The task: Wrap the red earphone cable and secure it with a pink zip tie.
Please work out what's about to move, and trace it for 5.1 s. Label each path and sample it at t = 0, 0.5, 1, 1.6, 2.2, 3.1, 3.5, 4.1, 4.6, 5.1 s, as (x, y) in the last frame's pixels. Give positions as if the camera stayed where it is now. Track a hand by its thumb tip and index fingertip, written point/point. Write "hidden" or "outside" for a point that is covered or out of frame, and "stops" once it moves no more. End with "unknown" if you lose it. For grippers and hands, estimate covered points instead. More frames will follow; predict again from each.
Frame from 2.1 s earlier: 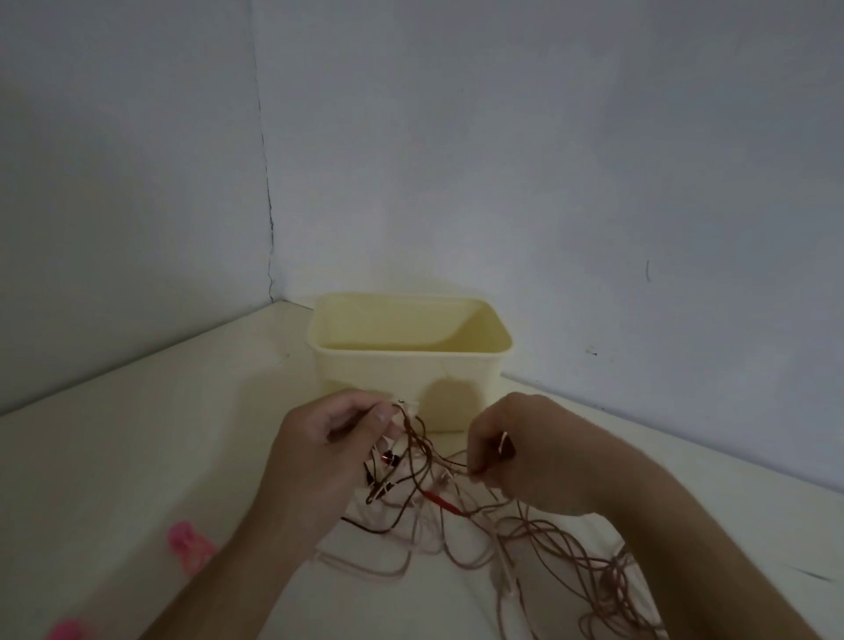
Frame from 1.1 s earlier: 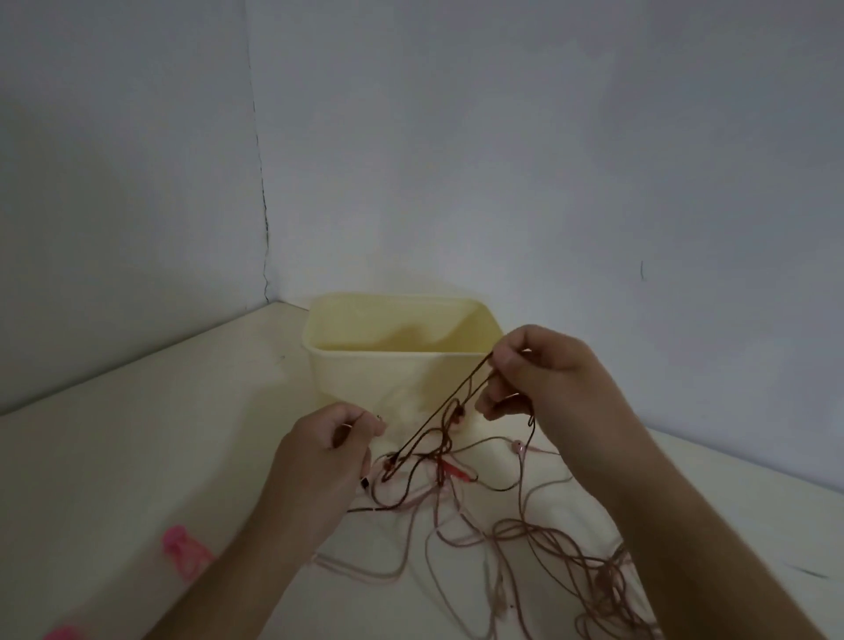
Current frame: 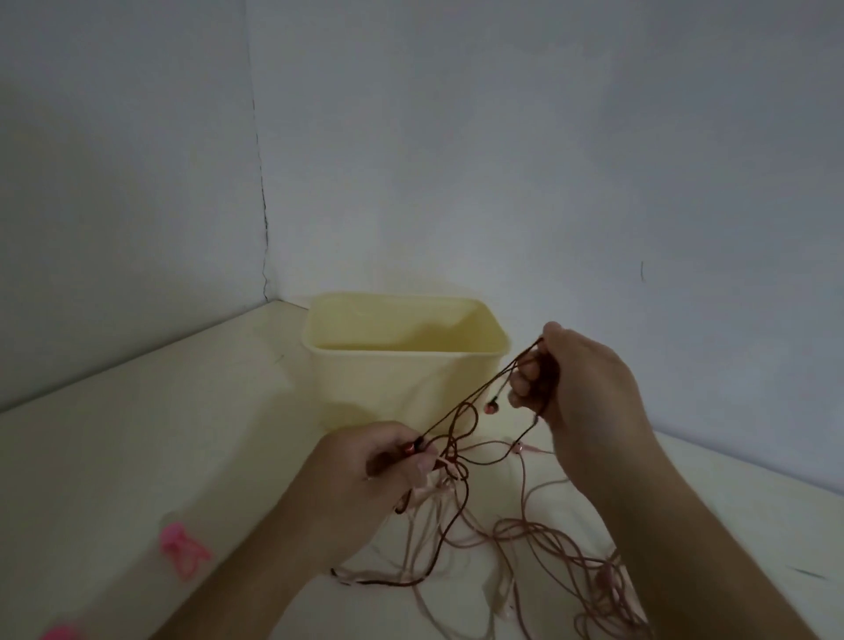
red earphones: (459, 435) (454, 474) (471, 461) (471, 476) (468, 480) (434, 461) (395, 456) (405, 472) (425, 401) (406, 395)
pale pink earphones: (422, 521) (416, 520) (418, 504) (415, 525) (419, 519) (417, 514) (415, 512) (409, 539) (393, 533) (396, 539)
left hand: (426, 456)/(437, 454) (406, 451)/(429, 426) (381, 448)/(406, 436) (441, 457)/(452, 450) (423, 448)/(428, 452) (336, 383)/(363, 435) (322, 380)/(349, 427) (408, 421)/(379, 463) (375, 404)/(383, 442) (390, 414)/(410, 448)
right hand: (543, 334)/(534, 359) (462, 428)/(440, 443) (512, 361)/(490, 377) (480, 366)/(451, 402) (522, 350)/(503, 363) (548, 342)/(528, 327) (604, 305)/(587, 349) (413, 437)/(388, 428) (584, 359)/(581, 387) (428, 392)/(415, 397)

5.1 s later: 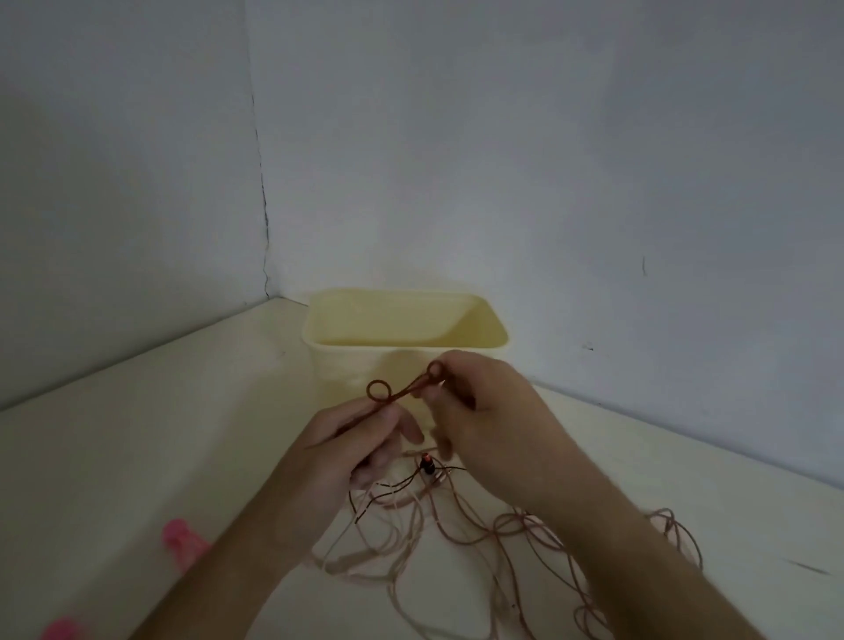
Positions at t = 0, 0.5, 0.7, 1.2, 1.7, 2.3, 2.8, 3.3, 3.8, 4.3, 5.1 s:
red earphones: (406, 391) (473, 371) (480, 406) (469, 453) (528, 410) (476, 456) (488, 471) (499, 475) (505, 471) (503, 435) (474, 453)
left hand: (390, 410)/(411, 444) (390, 415)/(402, 428) (385, 409)/(404, 423) (408, 434)/(417, 434) (427, 460)/(435, 452) (411, 453)/(392, 440) (421, 451)/(412, 447) (409, 433)/(422, 451) (402, 441)/(396, 396) (316, 404)/(339, 401) (420, 440)/(424, 448)
right hand: (428, 388)/(415, 392) (570, 319)/(547, 326) (544, 355)/(515, 362) (458, 372)/(458, 415) (570, 291)/(561, 312) (468, 367)/(458, 367) (443, 390)/(454, 425) (447, 386)/(443, 406) (455, 373)/(447, 401) (503, 369)/(469, 361) (460, 397)/(436, 381)

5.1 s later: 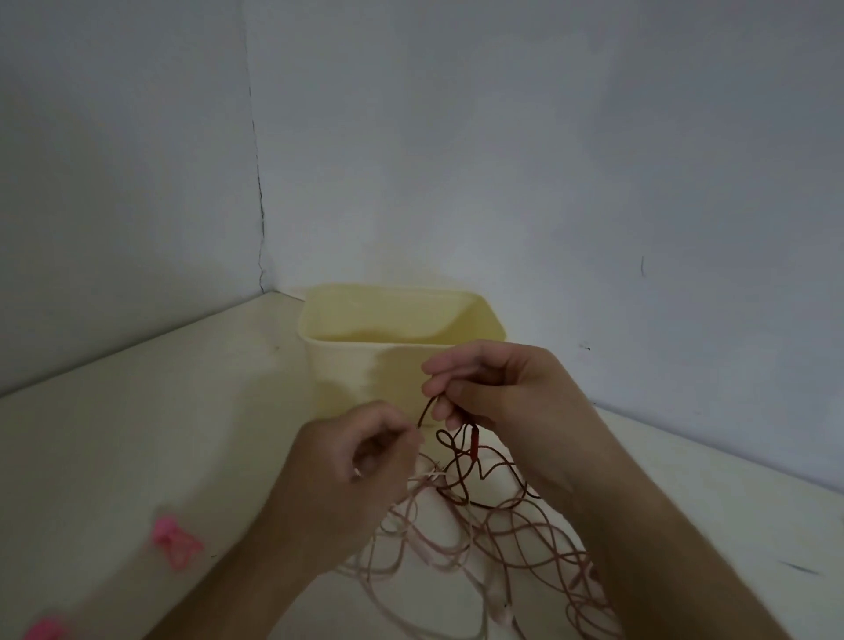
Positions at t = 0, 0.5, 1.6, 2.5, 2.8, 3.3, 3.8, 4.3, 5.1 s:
red earphones: (471, 451) (446, 446) (432, 394) (422, 444) (439, 375) (423, 357) (410, 339) (394, 354) (396, 481)
left hand: (416, 438)/(420, 445) (418, 435)/(431, 443) (368, 407)/(353, 443) (408, 405)/(409, 432) (348, 369)/(343, 416) (335, 374)/(275, 417) (325, 360)/(260, 405) (314, 369)/(262, 414) (360, 375)/(332, 429)
right hand: (457, 394)/(433, 378) (460, 389)/(438, 376) (466, 360)/(453, 375) (412, 397)/(439, 428) (490, 371)/(486, 375) (536, 310)/(554, 347) (620, 269)/(602, 330) (585, 295)/(580, 345) (442, 399)/(424, 389)

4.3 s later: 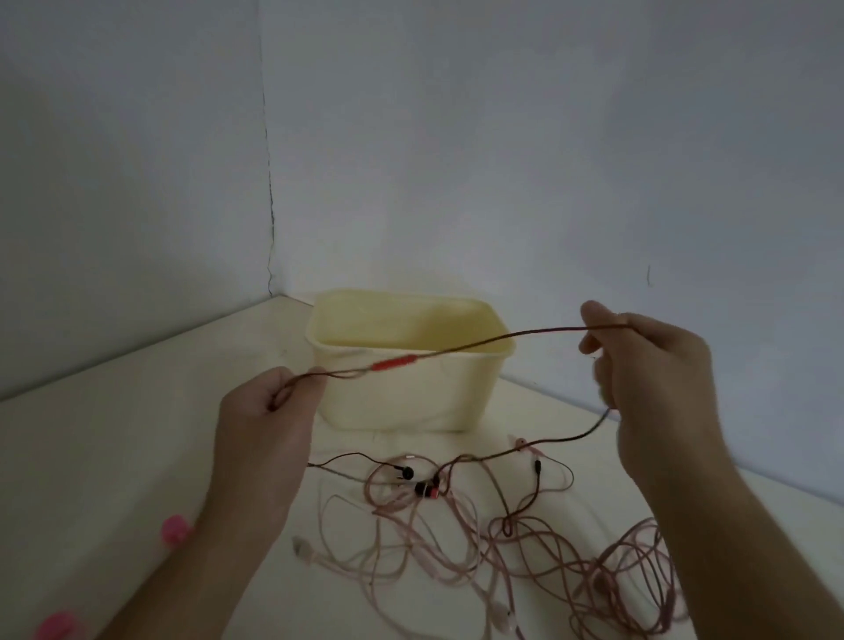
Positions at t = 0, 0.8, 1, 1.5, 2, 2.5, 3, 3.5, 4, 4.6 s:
red earphones: (402, 360) (402, 486) (388, 475) (396, 472) (435, 444) (419, 452) (422, 438) (417, 443) (415, 442) (429, 443)
left hand: (323, 373)/(272, 417) (369, 380)/(341, 433) (287, 366)/(258, 413) (336, 397)/(334, 382) (410, 416)/(418, 422) (403, 420)/(413, 425) (423, 437)/(427, 426) (410, 417)/(403, 450) (415, 431)/(424, 463) (400, 422)/(420, 437)
right hand: (592, 305)/(586, 355) (449, 405)/(432, 395) (522, 348)/(515, 353) (529, 395)/(475, 370) (435, 438)/(429, 417) (438, 445)/(434, 428) (431, 423)/(440, 430) (441, 422)/(449, 425) (440, 428)/(419, 412) (462, 388)/(448, 396)

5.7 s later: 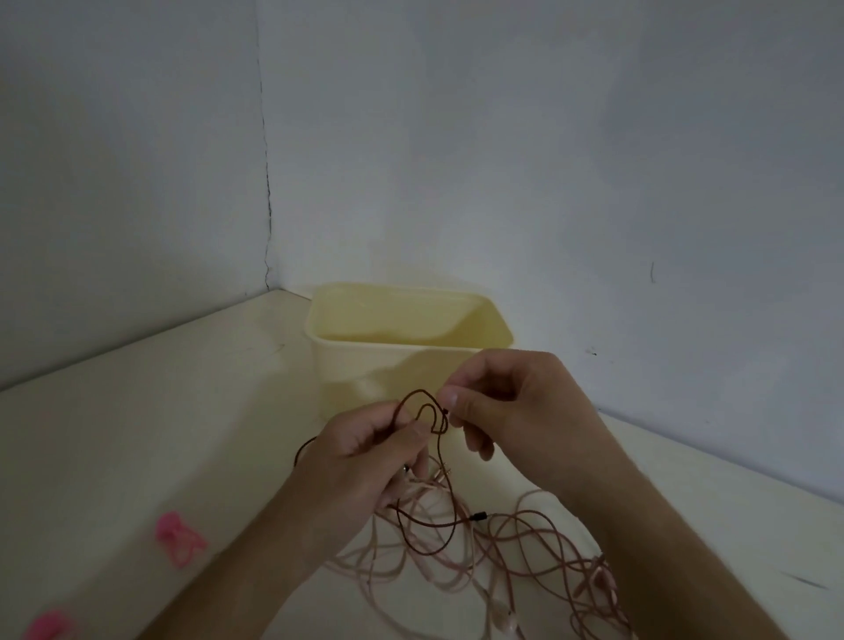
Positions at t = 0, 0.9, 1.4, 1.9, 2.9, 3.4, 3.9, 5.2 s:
red earphones: (435, 449) (431, 439) (449, 462) (427, 437) (421, 485) (388, 469) (416, 463) (401, 441)
left hand: (421, 425)/(413, 463) (423, 439)/(408, 438) (383, 406)/(411, 400) (345, 384)/(371, 413) (434, 457)/(451, 452) (392, 403)/(403, 382) (423, 426)/(436, 445) (406, 422)/(415, 410)
right hand: (448, 395)/(454, 405) (482, 362)/(494, 382) (540, 335)/(578, 344) (565, 357)/(560, 356) (432, 417)/(415, 440) (395, 438)/(403, 459) (434, 397)/(441, 424) (423, 398)/(429, 435)

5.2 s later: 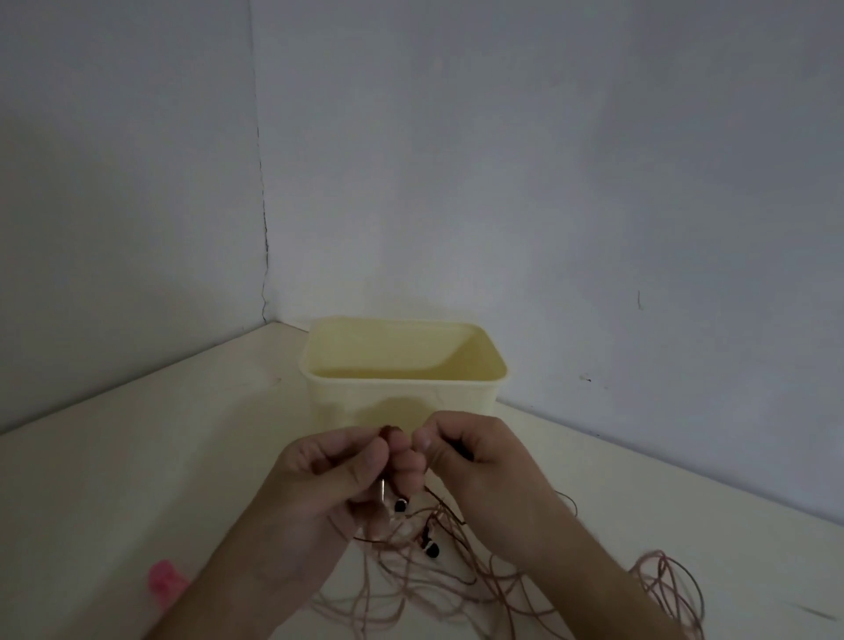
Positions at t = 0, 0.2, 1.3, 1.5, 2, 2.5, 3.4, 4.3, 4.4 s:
red earphones: (396, 482) (377, 489) (425, 510) (431, 516) (424, 493) (404, 499) (402, 493) (412, 537) (411, 550)
left hand: (398, 466)/(409, 449) (371, 436)/(394, 415) (377, 446)/(392, 466) (375, 441)/(389, 464) (392, 443)/(397, 467) (371, 432)/(388, 459) (387, 438)/(387, 464) (387, 443)/(401, 468) (384, 442)/(402, 467)
right hand: (417, 436)/(424, 474) (399, 466)/(409, 502) (511, 397)/(484, 396) (529, 404)/(513, 388) (469, 472)/(436, 403) (448, 420)/(447, 445) (463, 415)/(474, 442) (415, 465)/(384, 429) (420, 460)/(395, 470)

